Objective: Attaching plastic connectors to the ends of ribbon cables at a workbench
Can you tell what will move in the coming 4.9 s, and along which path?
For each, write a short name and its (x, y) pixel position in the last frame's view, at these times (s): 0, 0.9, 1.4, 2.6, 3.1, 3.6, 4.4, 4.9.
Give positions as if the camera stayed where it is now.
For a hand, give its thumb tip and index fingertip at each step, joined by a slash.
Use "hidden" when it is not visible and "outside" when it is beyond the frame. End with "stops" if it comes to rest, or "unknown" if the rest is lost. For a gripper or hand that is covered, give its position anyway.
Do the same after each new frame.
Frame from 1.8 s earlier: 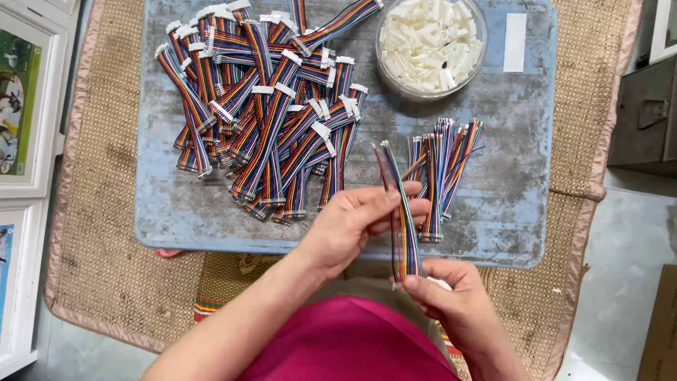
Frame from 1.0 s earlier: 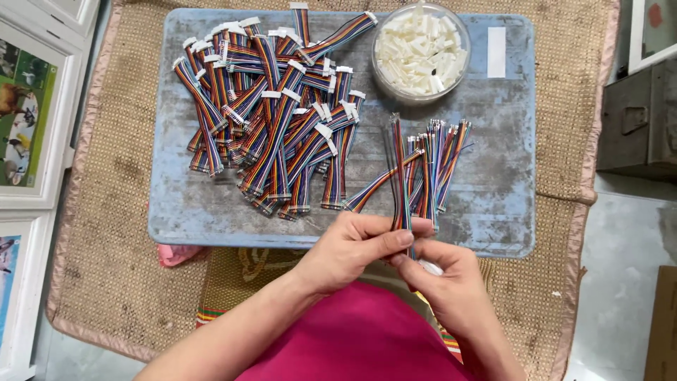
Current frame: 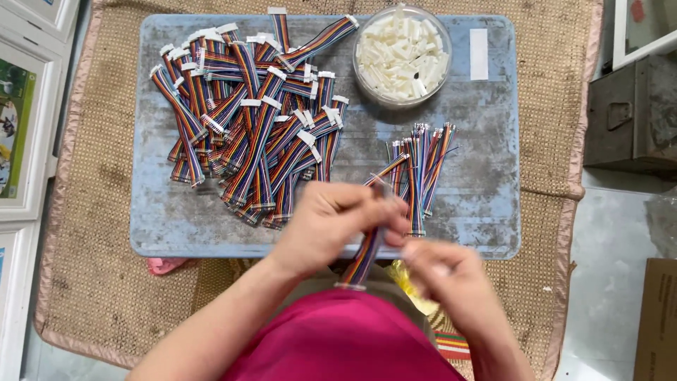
rainbow ribbon cable: (370, 235) (360, 277) (360, 273) (353, 277) (349, 278) (338, 264) (334, 268) (339, 277)
handful of white plastic connectors: (422, 278) (430, 278) (429, 270) (419, 283) (417, 264) (414, 249) (408, 260) (407, 255)
left hand: (394, 207)/(399, 227) (400, 263)/(405, 274) (397, 257)/(403, 269) (387, 263)/(386, 271) (388, 250)/(391, 254) (375, 248)/(380, 248) (376, 266)/(383, 262) (378, 284)/(385, 284)
right hand: (404, 255)/(405, 273) (416, 232)/(396, 231) (417, 225)/(405, 231) (404, 228)/(406, 273) (391, 227)/(385, 225) (407, 231)/(388, 205) (392, 236)/(383, 239) (376, 258)/(370, 245)

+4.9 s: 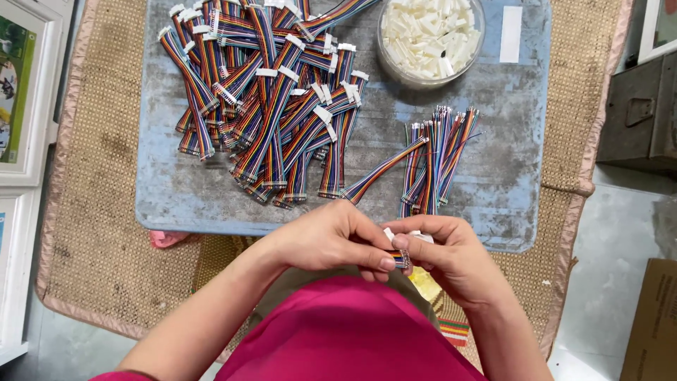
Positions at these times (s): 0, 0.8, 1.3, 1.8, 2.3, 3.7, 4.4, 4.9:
rainbow ribbon cable: (349, 257) (340, 250) (334, 254) (334, 254) (330, 259) (325, 250) (340, 237) (330, 228)
handful of white plastic connectors: (420, 239) (433, 251) (430, 249) (428, 254) (430, 254) (418, 255) (429, 243) (420, 232)
white plastic connector: (389, 235) (402, 243) (397, 243) (398, 249) (398, 251) (383, 248) (398, 236) (392, 226)
left hand: (389, 267)/(397, 267) (384, 255)/(390, 254) (377, 258)/(385, 259) (379, 263)/(386, 263) (380, 258)/(376, 269) (377, 263)/(362, 268) (390, 243)/(371, 260) (378, 231)/(367, 243)
right hand: (388, 240)/(382, 228) (409, 244)/(397, 232) (404, 246)/(393, 233) (403, 251)/(391, 238) (405, 254)/(395, 243) (385, 254)/(388, 249) (399, 241)/(400, 237) (394, 227)/(391, 221)

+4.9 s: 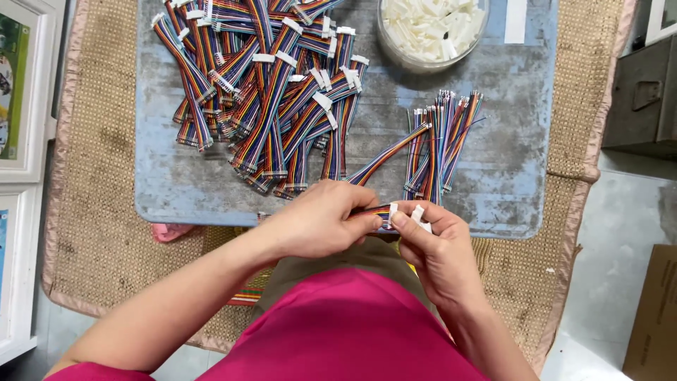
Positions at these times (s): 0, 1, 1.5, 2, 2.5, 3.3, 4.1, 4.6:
rainbow ribbon cable: (328, 218) (273, 146) stops
rainbow ribbon cable: (385, 155) (392, 146) (368, 169) (367, 229) (365, 227) (345, 209) (334, 226) (334, 226)
handful of white plastic connectors: (421, 220) (412, 220) (416, 240) (465, 193) (469, 199) (425, 220) hidden hidden
white plastic connector: (392, 215) (332, 149) stops
white plastic connector: hidden hidden hidden hidden hidden (423, 195) (402, 216) (403, 214)
left hand: (378, 220)/(367, 232) (385, 183)/(388, 170) (379, 145)/(389, 150) (422, 197)/(415, 210) (416, 195)/(417, 203) (386, 187)/(393, 188) (379, 228)/(383, 231) (381, 229)/(383, 232)
right hand: (394, 216)/(392, 210) (382, 216)/(376, 217) (381, 235)/(384, 249) (415, 170)/(398, 169) (428, 166)/(407, 171) (445, 174)/(399, 155) (408, 219)/(393, 200) (408, 221)/(395, 201)

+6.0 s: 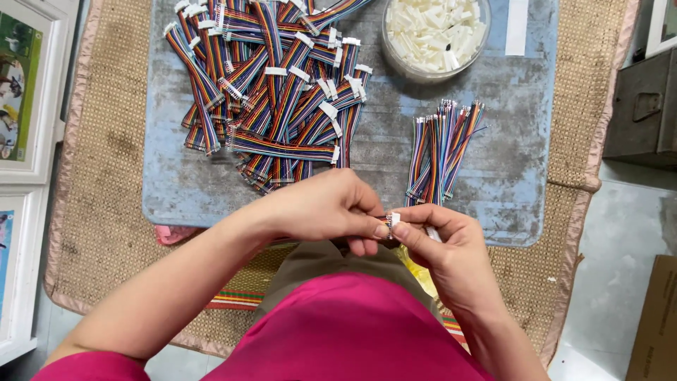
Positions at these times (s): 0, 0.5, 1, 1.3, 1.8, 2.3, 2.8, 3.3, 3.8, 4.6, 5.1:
rainbow ribbon cable: (333, 226) (336, 221) (307, 148) stops
rainbow ribbon cable: hidden hidden hidden hidden (439, 174) (417, 168) (395, 170) (375, 240) stops
handful of white plastic connectors: (433, 234) (429, 233) hidden hidden hidden hidden hidden hidden (442, 250) stops
white plastic connector: (395, 222) (393, 222) (357, 144) (331, 109) stops
left hand: (382, 236)/(385, 244) (379, 227)/(355, 242) (339, 150)/(343, 155) (400, 187)/(397, 174) (417, 212)/(407, 215) (423, 209)/(426, 215) (406, 165)/(416, 173) (422, 210)/(422, 216) (415, 215)/(418, 216) stops
right hand: (391, 229)/(391, 218) (391, 228)/(391, 221) (445, 187)/(435, 184) (432, 202)/(453, 196) (419, 218)/(426, 228) (417, 220)/(412, 227) (406, 234)/(402, 244) (428, 194)/(417, 193) (431, 188)/(407, 192) (430, 189)/(413, 204) (428, 178)/(419, 216)

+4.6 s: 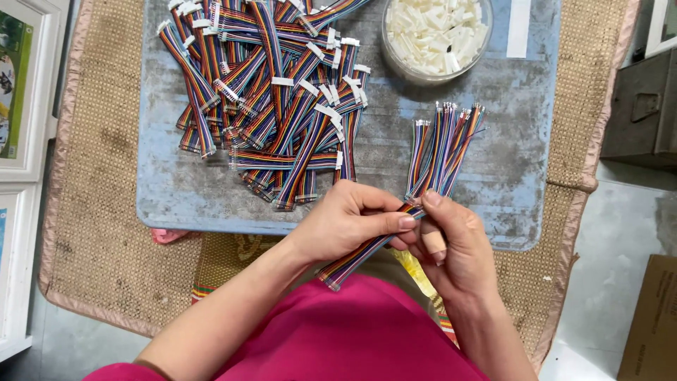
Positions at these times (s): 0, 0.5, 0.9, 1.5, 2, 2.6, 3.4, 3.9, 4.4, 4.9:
rainbow ribbon cable: (370, 244) (371, 243) (365, 243) (340, 238) (344, 240) (338, 242) (338, 239) (335, 241) (334, 237) (336, 232)
handful of white plastic connectors: (439, 256) (439, 255) (429, 257) (415, 224) hidden hidden hidden (428, 240) (429, 240) (430, 232)
white plastic connector: hidden hidden hidden (407, 209) (402, 226) (401, 231) (398, 236) (394, 240) (392, 240) (395, 227)
left hand: (412, 223)/(417, 225) (415, 223)/(417, 222) (412, 224)/(415, 226) (382, 231)/(388, 230) (385, 244)/(395, 239) (377, 245)/(384, 245) (379, 247)/(384, 247) (376, 249)/(379, 250) (375, 251)/(377, 253) (380, 235)/(384, 246)
right hand: (427, 194)/(410, 210) (426, 184)/(417, 223) (418, 197)/(404, 208) (412, 215)/(401, 196) (402, 227)/(389, 216) (406, 238)/(394, 227) (405, 239)/(392, 224) (398, 242)/(391, 231) (391, 244)/(391, 234) (395, 230)/(393, 222)

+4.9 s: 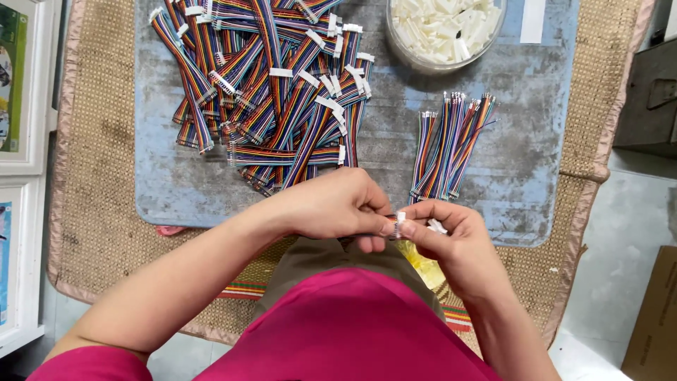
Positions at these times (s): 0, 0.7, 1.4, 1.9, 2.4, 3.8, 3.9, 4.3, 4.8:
rainbow ribbon cable: (338, 228) (341, 230) (337, 228) (340, 216) (261, 111) (254, 115) stops
rainbow ribbon cable: hidden hidden hidden hidden hidden (393, 169) (389, 172) (381, 185) (382, 238)
handful of white plastic connectors: (436, 226) (432, 228) (432, 232) (429, 220) hidden hidden hidden (432, 257) hidden
white plastic connector: (400, 223) (401, 227) (396, 227) (397, 211) hidden (307, 89) stops
left hand: (385, 231)/(388, 242) (383, 228)/(378, 239) (376, 232)/(377, 245) (379, 215)/(370, 232) (323, 125)/(310, 73) (406, 156)/(419, 157) (388, 125)/(406, 120) (381, 128)/(400, 128) (422, 219)/(426, 226)
right hand: (399, 225)/(398, 216) (401, 231)/(397, 222) (393, 226)/(393, 219) (393, 211)/(394, 204) (447, 182)/(445, 191) (403, 234)/(407, 249) (405, 238)/(402, 249) (391, 253)/(381, 258) (444, 186)/(414, 199)

